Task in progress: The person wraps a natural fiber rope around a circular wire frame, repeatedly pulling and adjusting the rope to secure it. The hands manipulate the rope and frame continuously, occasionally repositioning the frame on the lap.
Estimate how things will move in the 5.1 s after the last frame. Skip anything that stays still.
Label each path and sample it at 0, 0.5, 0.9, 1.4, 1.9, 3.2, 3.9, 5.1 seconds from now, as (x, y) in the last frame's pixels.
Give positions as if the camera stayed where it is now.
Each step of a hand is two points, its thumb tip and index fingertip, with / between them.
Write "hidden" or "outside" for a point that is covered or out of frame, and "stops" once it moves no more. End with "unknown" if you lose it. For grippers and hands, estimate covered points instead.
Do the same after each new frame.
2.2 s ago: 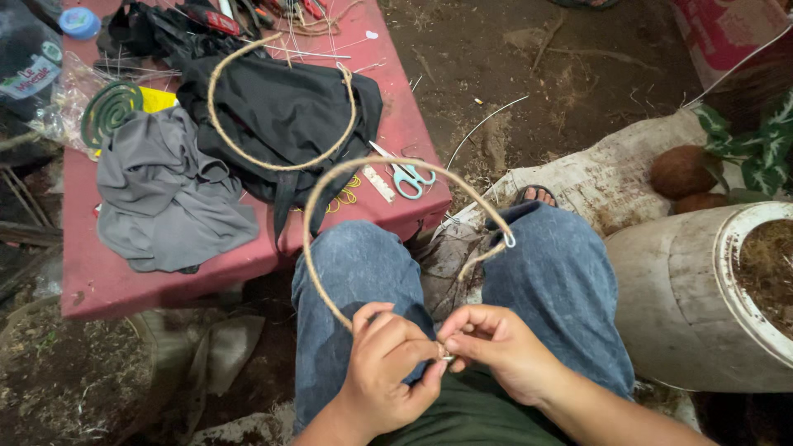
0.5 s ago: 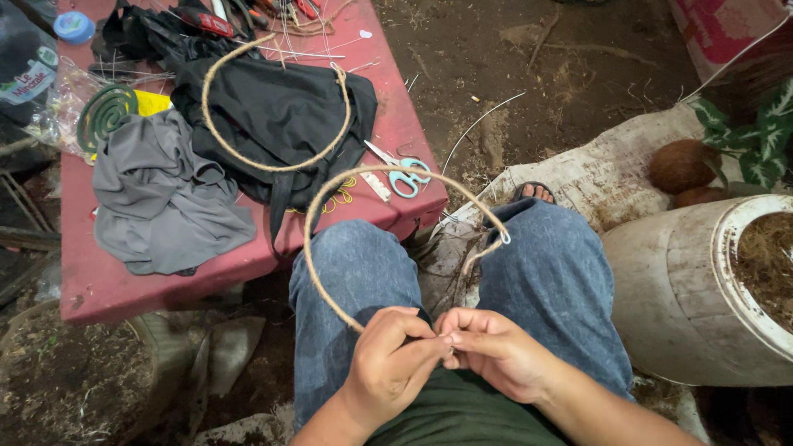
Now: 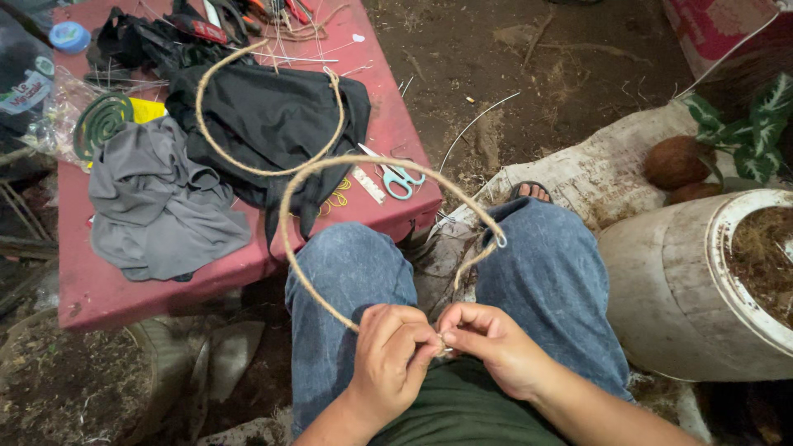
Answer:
rope-wrapped wire hoop: (310, 168) (303, 168) (315, 168) (311, 172) (319, 181) (252, 202) (314, 210) (231, 227)
left hand: (439, 344)/(428, 340) (434, 337)/(427, 336) (449, 344)/(448, 333) (444, 333)/(450, 318) (458, 334)/(458, 320) (456, 341)/(437, 348) (458, 372)/(442, 359) (442, 336)/(432, 338)
right hand: (446, 333)/(447, 337) (449, 352)/(446, 346) (470, 323)/(471, 333) (472, 330)/(469, 325) (471, 330)/(473, 330) (471, 309)/(469, 320) (459, 315)/(465, 324) (447, 336)/(452, 328)

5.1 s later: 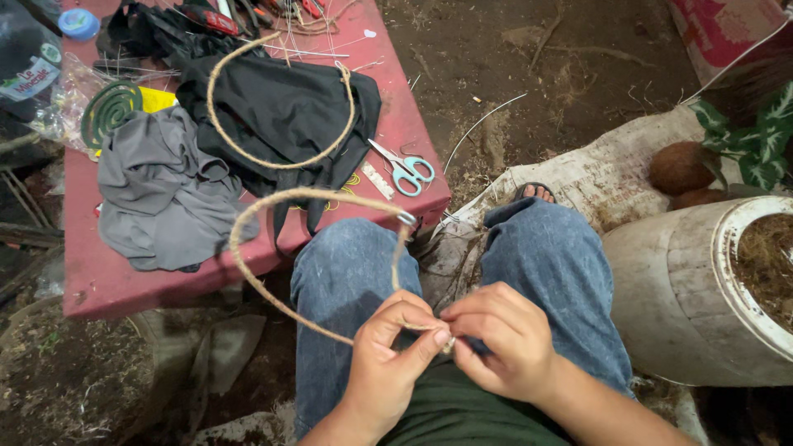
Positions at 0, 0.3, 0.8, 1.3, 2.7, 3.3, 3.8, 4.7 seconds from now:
rope-wrapped wire hoop: (242, 222) (267, 218) (264, 227) (245, 247) (283, 308) (277, 330) (286, 319) (289, 330)
left hand: (447, 336)/(438, 337) (442, 338)/(421, 350) (445, 330)/(426, 339) (445, 325)/(432, 333) (459, 342)/(459, 363) (451, 358)/(446, 382) (444, 348)/(426, 306) (457, 378)/(443, 382)
right hand: (452, 336)/(458, 328) (463, 326)/(475, 324) (455, 348)/(463, 333) (448, 351)/(465, 339) (471, 357)/(469, 362) (478, 385)/(481, 407) (491, 328)/(475, 340) (484, 317)/(466, 338)

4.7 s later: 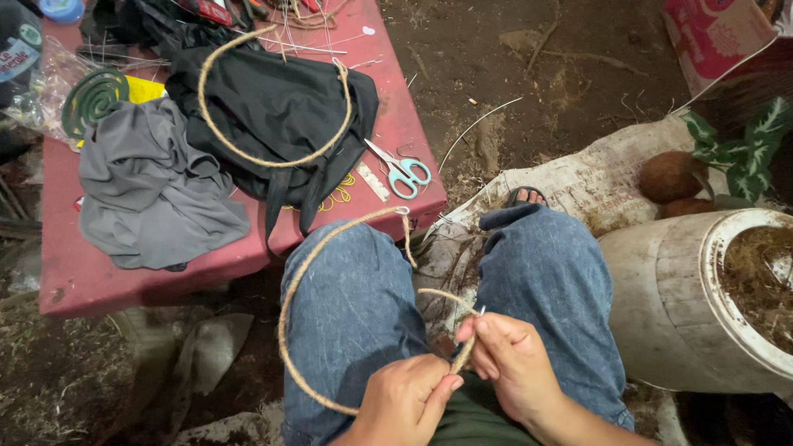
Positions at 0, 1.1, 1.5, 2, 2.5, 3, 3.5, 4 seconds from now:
rope-wrapped wire hoop: (283, 330) (273, 320) (292, 318) (273, 346) (262, 334) (278, 321) stops
left hand: (454, 382)/(440, 385) (466, 350)/(451, 354) (453, 384)/(441, 360) (440, 350)/(435, 321) (494, 313)/(507, 301) (499, 316)/(503, 309) (495, 305)/(499, 302) (493, 302)/(491, 303)
right hand: (483, 320)/(464, 340) (495, 289)/(467, 297) (521, 276)/(495, 286) (519, 282)/(503, 308) (496, 321)/(485, 327) (487, 342)/(512, 325) (490, 319)/(512, 309) (490, 321)/(508, 303)

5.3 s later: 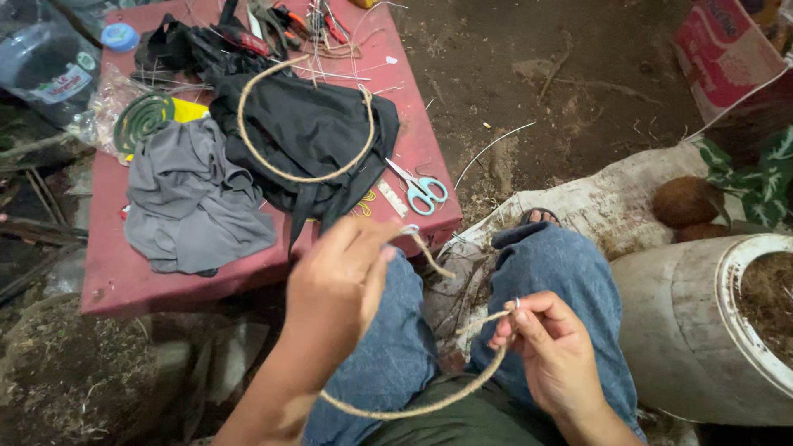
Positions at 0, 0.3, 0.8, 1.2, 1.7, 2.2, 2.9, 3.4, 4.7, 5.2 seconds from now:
rope-wrapped wire hoop: (372, 415) (406, 415) (469, 394) (465, 393) (460, 406) (455, 408) (448, 401) (427, 375) (456, 286) (458, 316)
left hand: (393, 249)/(400, 226) (435, 296)/(450, 268) (477, 332)/(490, 300) (477, 336)/(488, 311) (474, 339)/(489, 327) (475, 347)/(485, 341) (466, 358)/(477, 349) (422, 288)/(434, 265) (376, 215)/(392, 225) (414, 231)/(424, 258)
right hand: (524, 314)/(516, 312) (529, 315)/(520, 309) (510, 338)/(511, 327) (500, 344)/(506, 331) (499, 368)/(511, 351) (500, 380)/(511, 372) (488, 378)/(505, 371) (487, 333)/(480, 316) (549, 187)/(535, 185) (553, 205)/(543, 206)

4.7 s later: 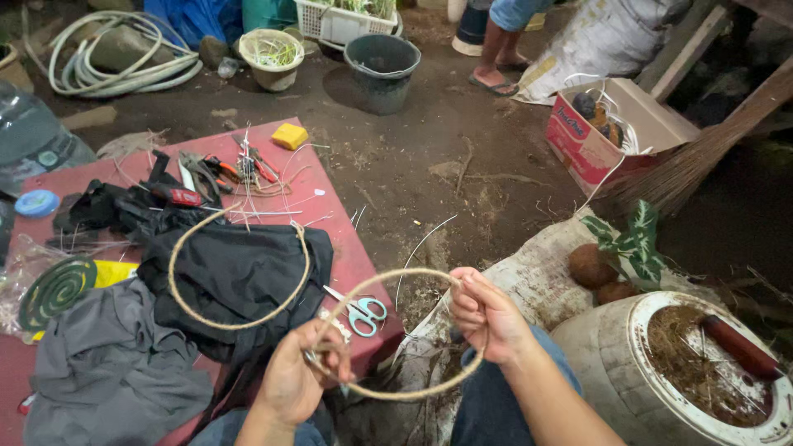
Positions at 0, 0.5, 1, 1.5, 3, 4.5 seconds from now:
rope-wrapped wire hoop: (403, 395) (411, 428) (412, 427) (411, 425) (401, 436) (408, 440)
left hand: (312, 333)/(330, 341) (353, 342)/(368, 369) (353, 341)/(362, 363) (352, 340)/(361, 361) (339, 338)/(344, 362) (340, 332)/(347, 356)
right hand: (470, 279)/(458, 279) (478, 296)/(470, 297) (480, 300)/(469, 305) (479, 298)/(471, 304) (467, 307)/(446, 325) (459, 305)/(442, 319)

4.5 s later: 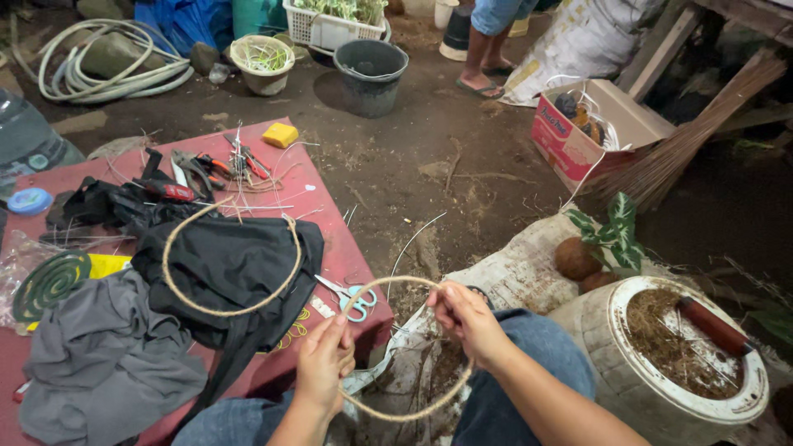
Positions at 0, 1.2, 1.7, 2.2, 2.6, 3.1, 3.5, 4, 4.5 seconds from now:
rope-wrapped wire hoop: (403, 419) (390, 428) (390, 430) (392, 435) (383, 430) (371, 411) (366, 415) (384, 412) (389, 411)
left hand: (335, 319)/(343, 342) (330, 328)/(336, 356) (328, 330)/(339, 357) (330, 331)/(344, 359) (321, 334)/(330, 361) (298, 321)/(317, 330) (295, 316)/(316, 322) (316, 310)/(337, 316) (322, 310)/(343, 316)
right hand: (449, 289)/(433, 304) (444, 286)/(434, 326) (427, 296)/(425, 325) (424, 297)/(423, 327) (428, 297)/(425, 326) (431, 300)/(424, 313) (422, 320)/(429, 322) (441, 321)/(446, 325) (446, 322)/(453, 324)

